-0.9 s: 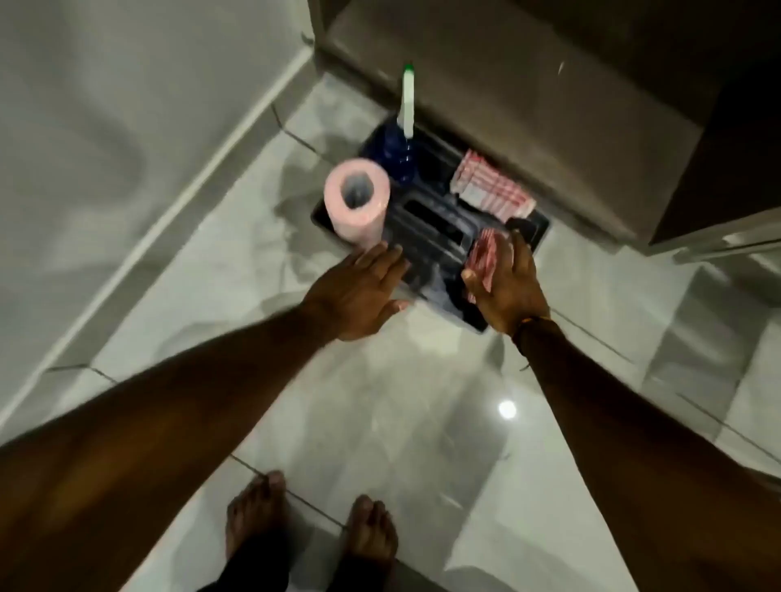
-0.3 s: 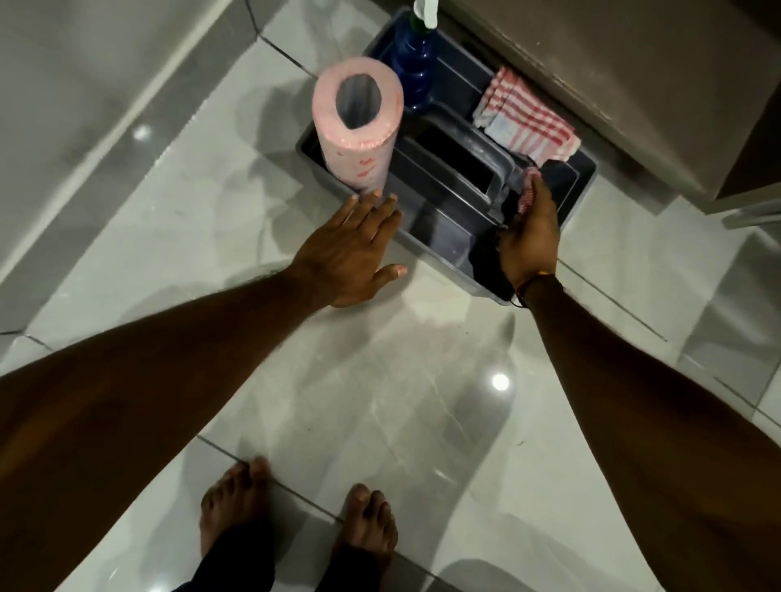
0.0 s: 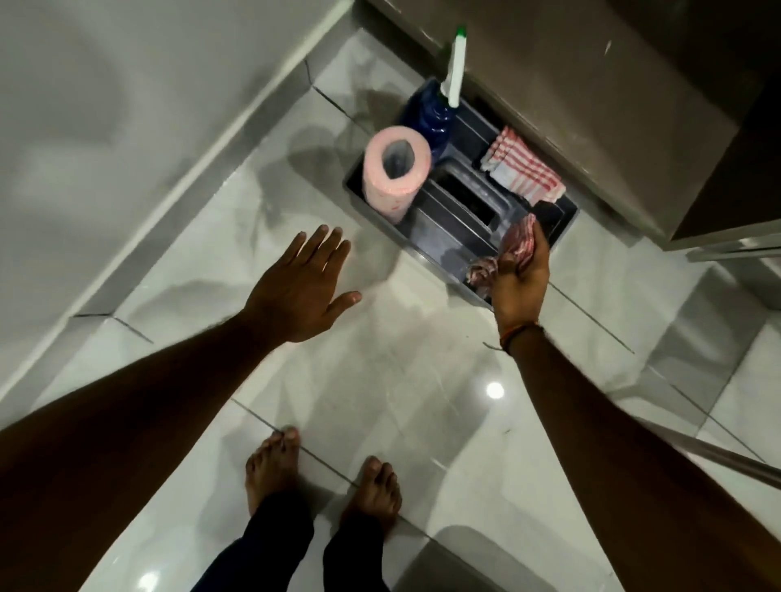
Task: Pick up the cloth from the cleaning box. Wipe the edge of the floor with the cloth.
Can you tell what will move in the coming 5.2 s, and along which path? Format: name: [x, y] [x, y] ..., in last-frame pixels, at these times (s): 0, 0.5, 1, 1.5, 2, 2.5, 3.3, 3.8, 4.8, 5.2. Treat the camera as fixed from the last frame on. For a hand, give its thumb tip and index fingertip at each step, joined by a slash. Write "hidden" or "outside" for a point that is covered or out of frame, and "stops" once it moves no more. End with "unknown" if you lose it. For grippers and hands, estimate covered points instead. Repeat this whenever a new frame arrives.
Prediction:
red and white checked cloth: [514, 249] [293, 254] [224, 244] [310, 118] [173, 268] [136, 306] [304, 129] [134, 307] [314, 125] [190, 248]
left hand: [358, 290]/[339, 242] [209, 337]/[177, 302] [220, 356]/[176, 331] [210, 363]/[173, 333] [204, 368]/[170, 339] [203, 371]/[167, 344] [214, 375]/[173, 347] [210, 383]/[174, 358] [207, 369]/[167, 344] [179, 377]/[139, 359]
right hand: [503, 273]/[529, 234] [300, 272]/[291, 228] [221, 283]/[213, 247] [292, 137]/[303, 107] [171, 294]/[154, 268] [160, 321]/[120, 327] [290, 148]/[297, 115] [156, 343]/[115, 322] [302, 146]/[308, 113] [192, 269]/[181, 248]

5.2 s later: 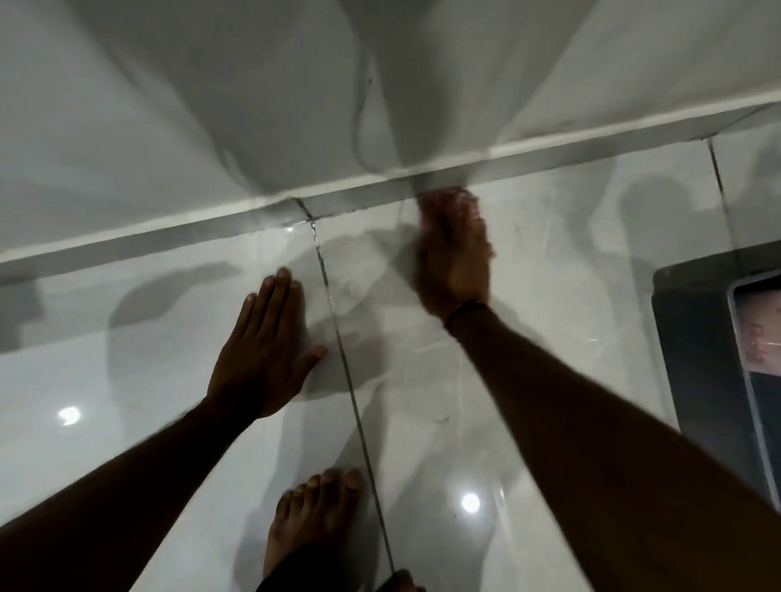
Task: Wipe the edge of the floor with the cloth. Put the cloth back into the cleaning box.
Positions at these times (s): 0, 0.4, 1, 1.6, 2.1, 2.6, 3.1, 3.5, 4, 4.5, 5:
red and white checked cloth: [449, 211] [303, 242] [557, 182] [652, 170] [357, 228] [640, 178] [650, 171] [432, 214] [418, 270] outside outside
left hand: [322, 345]/[291, 286] [322, 351]/[287, 293] [350, 319]/[311, 269] [349, 317]/[310, 267] [352, 322]/[320, 271] [361, 323]/[319, 272] [360, 324]/[321, 272] [355, 327]/[319, 273] [386, 323]/[363, 270] outside/[754, 411] [758, 542]/[780, 460]
right hand: [434, 236]/[435, 202] [298, 277]/[269, 242] [554, 235]/[537, 180] [622, 185]/[641, 169] [350, 276]/[327, 233] [606, 208]/[620, 170] [619, 189]/[637, 165] [399, 254]/[404, 206] [440, 319]/[413, 269] outside outside

